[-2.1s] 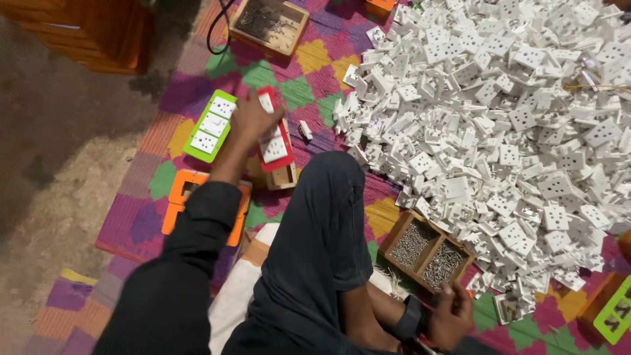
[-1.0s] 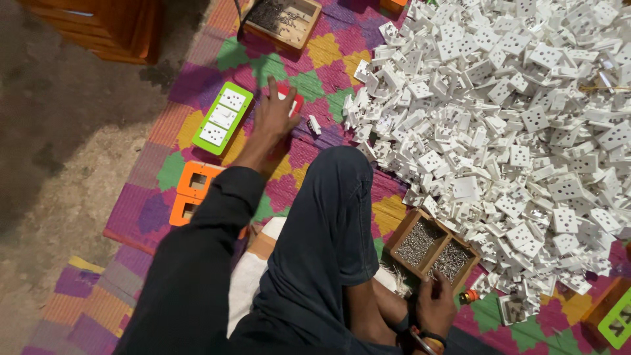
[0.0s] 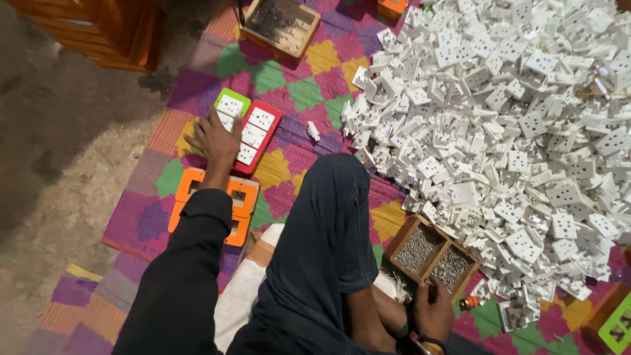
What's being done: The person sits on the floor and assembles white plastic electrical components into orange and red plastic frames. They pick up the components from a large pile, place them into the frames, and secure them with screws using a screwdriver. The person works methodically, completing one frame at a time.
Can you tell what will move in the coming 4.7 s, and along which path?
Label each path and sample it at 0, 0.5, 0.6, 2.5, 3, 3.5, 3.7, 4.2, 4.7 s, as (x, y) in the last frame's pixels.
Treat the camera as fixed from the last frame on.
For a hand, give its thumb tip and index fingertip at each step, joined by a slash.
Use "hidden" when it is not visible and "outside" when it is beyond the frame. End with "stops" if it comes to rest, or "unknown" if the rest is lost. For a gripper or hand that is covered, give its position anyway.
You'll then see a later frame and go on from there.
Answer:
orange three-slot frame: (218, 190) (218, 190) (218, 190) hidden hidden hidden (131, 139) (118, 157) (127, 158)
orange three-slot frame on a box: (209, 224) (209, 224) (209, 224) hidden hidden hidden (104, 166) (72, 174) (95, 183)
left hand: (242, 114)/(210, 101) (230, 107)/(200, 91) (232, 100)/(200, 83) unknown
right hand: (423, 285)/(431, 278) (412, 283)/(423, 273) (418, 282)/(433, 270) (388, 254)/(423, 253) (458, 279)/(472, 256) (389, 237)/(402, 231) (378, 239)/(393, 232) (377, 248)/(392, 242) (373, 252)/(389, 245)

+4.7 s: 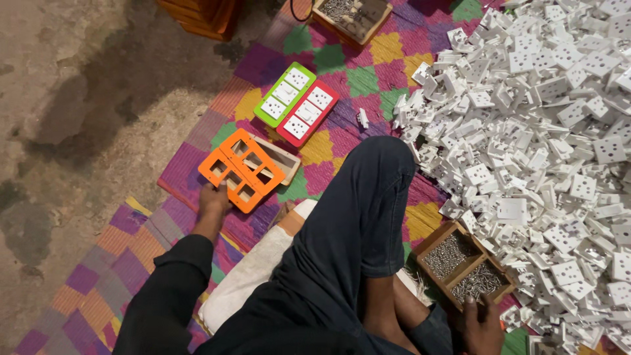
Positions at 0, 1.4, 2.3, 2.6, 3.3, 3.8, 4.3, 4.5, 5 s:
orange three-slot frame: (252, 161) (305, 149) (312, 130) (306, 120) (300, 113) (297, 67) (457, 207) (453, 195) (446, 182)
orange three-slot frame on a box: (231, 181) (218, 157) stops
narrow empty wooden box: (274, 161) (307, 162) (305, 133) (305, 119) (312, 105) (293, 86) stops
white socket module: hidden hidden hidden hidden hidden (439, 148) (431, 226) (430, 210) (429, 197)
left hand: (225, 176)/(223, 181) (298, 167)/(312, 133) (306, 136)/(325, 140) (295, 131)/(302, 116) (295, 130)/(287, 124) (288, 98)/(291, 89) (427, 202)/(440, 199) (424, 200)/(436, 195) (429, 189)/(441, 184)
right hand: (468, 300)/(482, 296) (460, 297)/(473, 292) (441, 272)/(455, 269) (437, 267)/(451, 262) (432, 132)/(458, 119) (433, 146)/(456, 139) (437, 225)/(454, 218) (432, 214)/(448, 211) (438, 219)/(448, 219)

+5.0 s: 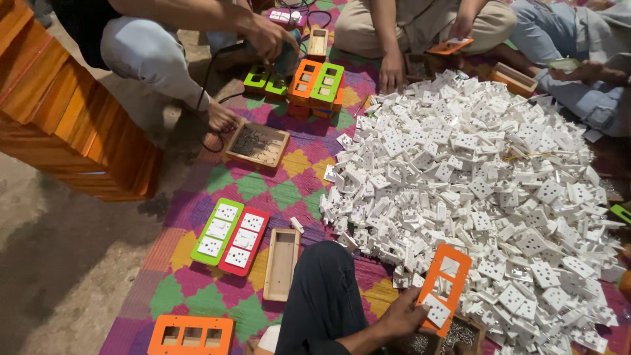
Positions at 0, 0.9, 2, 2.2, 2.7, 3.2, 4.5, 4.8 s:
orange three-slot frame: (442, 289) (440, 293) (457, 306) (456, 307) (462, 327) (456, 324) (411, 294) (425, 302)
white socket module: (435, 311) (431, 315) (444, 325) (438, 325) (443, 343) (438, 333) (392, 302) (402, 312)
left hand: (432, 304)/(438, 292) (425, 311)/(432, 295) (439, 317)/(450, 307) (435, 315)/(448, 307) (439, 334)/(450, 320) (413, 348)/(441, 337) (386, 309)/(387, 289) (392, 317)/(394, 292)
right hand: (449, 325)/(456, 319) (439, 321)/(437, 311) (441, 320)/(444, 318) (440, 326)/(439, 324) (457, 341)/(477, 330) (477, 329)/(459, 332) (412, 332)/(411, 329) (408, 330)/(407, 326)

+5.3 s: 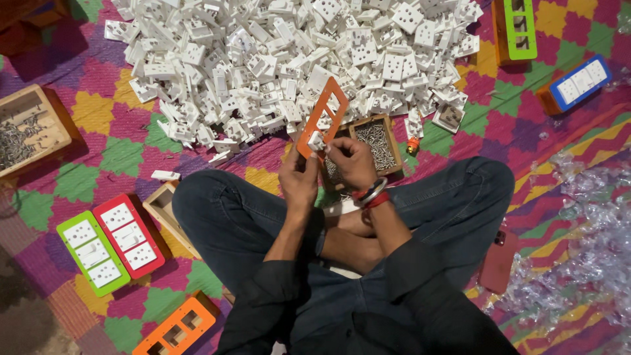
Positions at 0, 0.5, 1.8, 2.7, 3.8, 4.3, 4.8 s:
orange three-slot frame: (323, 119) (329, 123) (343, 136) (338, 129) (338, 130) (355, 144) (327, 130)
white socket module: (317, 142) (320, 145) (330, 151) (328, 149) (329, 152) (338, 158) (315, 149)
left hand: (313, 154)/(304, 135) (318, 156)/(313, 143) (325, 161)/(323, 150) (325, 159)/(320, 145) (326, 164)/(317, 143) (329, 167)/(329, 155) (312, 159)/(308, 145)
right hand: (327, 150)/(325, 148) (333, 154)/(333, 152) (337, 161)/(343, 157) (346, 160)/(344, 157) (340, 162)/(340, 159) (339, 168)/(351, 164) (333, 179)/(327, 172)

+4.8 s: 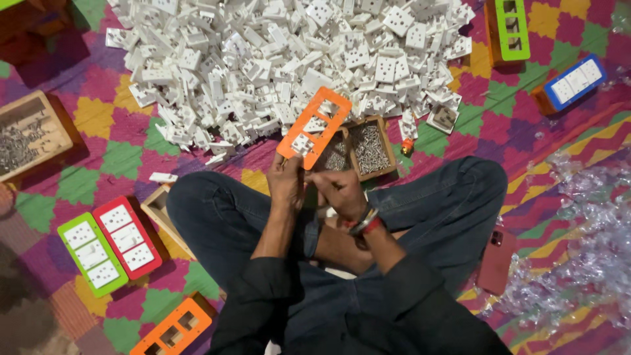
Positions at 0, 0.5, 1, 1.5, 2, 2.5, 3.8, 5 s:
orange three-slot frame: (314, 126) (269, 122) (291, 145) (323, 159) (307, 154) (308, 155) (317, 158) (317, 159)
white socket module: (303, 145) (280, 147) (311, 166) (322, 188) (312, 183) (314, 184) (319, 189) (318, 191)
white switch module: hidden hidden (369, 106) (323, 162) (308, 162) (310, 164) (318, 168) (317, 169)
left hand: (299, 155)/(296, 142) (288, 153)/(272, 142) (283, 148)/(302, 151) (304, 153)/(319, 158) (291, 152)/(306, 157) (292, 154)/(307, 158) (301, 155)/(316, 162) (302, 153)/(320, 162)
right hand: (319, 174)/(314, 167) (339, 135)/(343, 125) (363, 103)/(365, 94) (339, 161)/(333, 151) (361, 157)/(363, 154) (360, 157)/(363, 150) (342, 166)/(333, 159) (339, 168)/(327, 162)

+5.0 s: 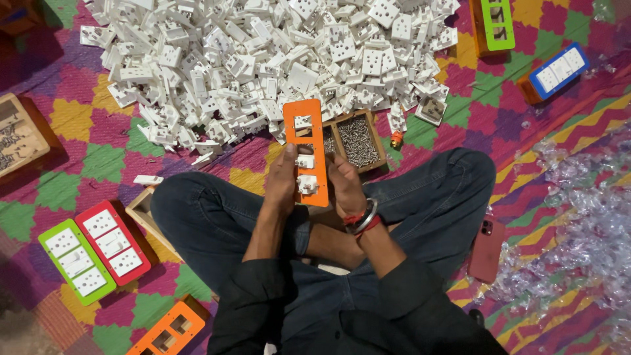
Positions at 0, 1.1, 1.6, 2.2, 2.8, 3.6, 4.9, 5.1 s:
orange three-slot frame: (306, 152) (308, 150) (310, 150) (311, 149) (276, 149) (294, 155) (311, 164) (291, 160)
white socket module: (308, 184) (310, 182) (313, 182) (314, 180) (291, 169) (304, 181) (311, 188) (301, 178)
white switch module: (306, 162) (308, 160) (312, 160) (313, 160) (280, 153) (300, 161) (311, 168) (294, 162)
left hand: (290, 145)/(308, 154) (291, 145)/(305, 153) (294, 147)/(308, 156) (297, 148)/(311, 152) (262, 147)/(278, 146) (285, 149)/(293, 151) (296, 155)/(311, 160) (278, 153)/(297, 154)
right hand: (328, 160)/(315, 154) (327, 165)/(320, 159) (330, 165)/(323, 158) (331, 161)/(326, 160) (314, 162)/(312, 159) (314, 158)/(311, 157) (315, 168)/(320, 153) (327, 140)/(316, 136)

